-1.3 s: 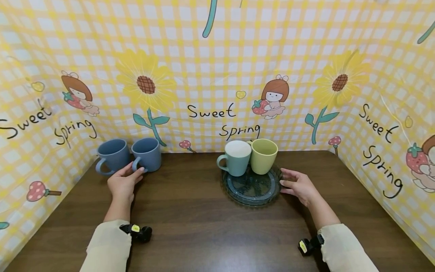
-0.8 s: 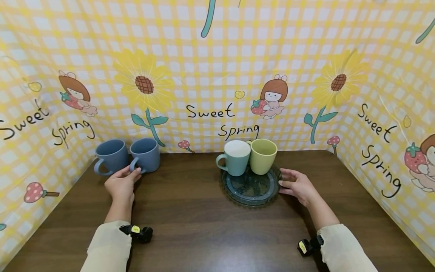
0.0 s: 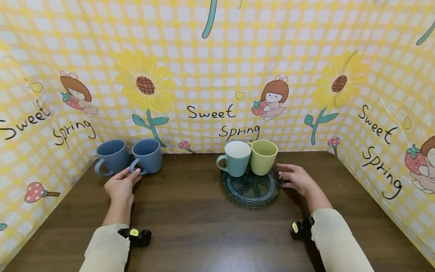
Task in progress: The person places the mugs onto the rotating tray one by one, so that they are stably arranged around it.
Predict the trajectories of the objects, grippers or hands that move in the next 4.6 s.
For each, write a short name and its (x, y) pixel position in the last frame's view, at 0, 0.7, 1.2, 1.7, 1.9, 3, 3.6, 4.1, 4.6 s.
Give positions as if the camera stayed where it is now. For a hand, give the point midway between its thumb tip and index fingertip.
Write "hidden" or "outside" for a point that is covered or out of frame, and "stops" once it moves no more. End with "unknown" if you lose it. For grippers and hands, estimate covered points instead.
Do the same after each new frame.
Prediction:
blue mug: (147, 156) (150, 156) (156, 157) (160, 158) (162, 158) (178, 159) (183, 159) (187, 160) (190, 161)
left hand: (131, 167) (134, 168) (137, 168) (141, 169) (142, 169) (155, 168) (159, 169) (163, 169) (166, 169)

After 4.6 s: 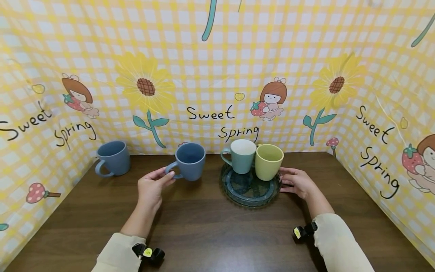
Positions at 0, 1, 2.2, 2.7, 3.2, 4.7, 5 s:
blue mug: (190, 161) (197, 161) (207, 160) (212, 158) (217, 158) (225, 158) (226, 158)
teal mug with white interior: (243, 156) (245, 155) (248, 155) (249, 155) stops
left hand: (166, 170) (172, 169) (182, 166) (187, 164) (192, 164) (200, 163) (202, 163)

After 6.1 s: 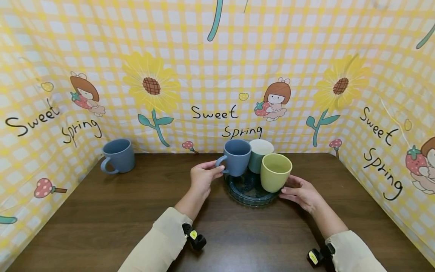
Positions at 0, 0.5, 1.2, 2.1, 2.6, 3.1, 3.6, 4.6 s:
teal mug with white interior: (260, 155) (259, 155) (262, 154) (268, 153) (271, 153) stops
yellow-green mug: (275, 172) (275, 172) (274, 175) (272, 178) stops
left hand: (215, 163) (218, 167) (218, 168) (219, 162) (215, 160) (203, 161) (194, 164) (177, 166)

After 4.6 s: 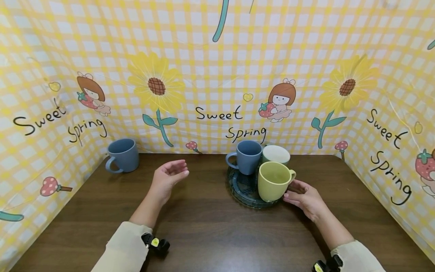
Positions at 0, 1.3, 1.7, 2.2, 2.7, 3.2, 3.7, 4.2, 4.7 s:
left hand: (181, 166) (135, 161) (119, 161) (108, 160) (107, 161) (108, 164) stops

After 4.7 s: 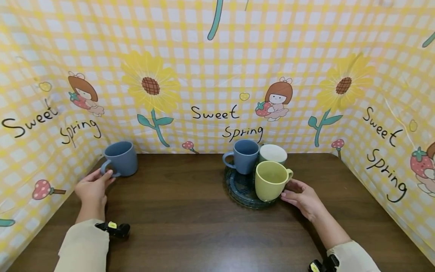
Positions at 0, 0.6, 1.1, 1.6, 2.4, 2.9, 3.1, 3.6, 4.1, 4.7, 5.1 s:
blue mug: (121, 159) (125, 158) (129, 158) (134, 159) (140, 160) (143, 159) (145, 159) (151, 160) (158, 160) (167, 161) (171, 162)
left hand: (104, 167) (107, 167) (110, 168) (115, 169) (119, 169) (121, 170) (123, 169) (128, 170) (134, 169) (141, 170) (146, 170)

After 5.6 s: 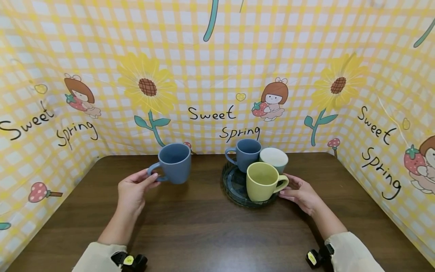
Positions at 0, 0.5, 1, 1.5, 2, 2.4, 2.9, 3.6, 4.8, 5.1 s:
blue mug: (247, 155) (249, 154) (251, 153) (253, 152) (253, 152) (254, 152) (255, 152) stops
blue mug: (175, 163) (179, 163) (185, 162) (193, 162) (200, 162) (204, 162) (210, 160) (223, 157) (231, 158) (234, 159)
teal mug with white interior: (274, 159) (275, 159) (276, 161) (276, 164) (276, 163) (276, 164) (276, 165) (276, 167) stops
yellow-green mug: (262, 181) (260, 182) (258, 182) (256, 182) (256, 182) (255, 182) (254, 181) stops
left hand: (149, 171) (153, 171) (159, 169) (166, 168) (172, 167) (177, 166) (184, 164) (198, 161) (216, 170) (222, 173)

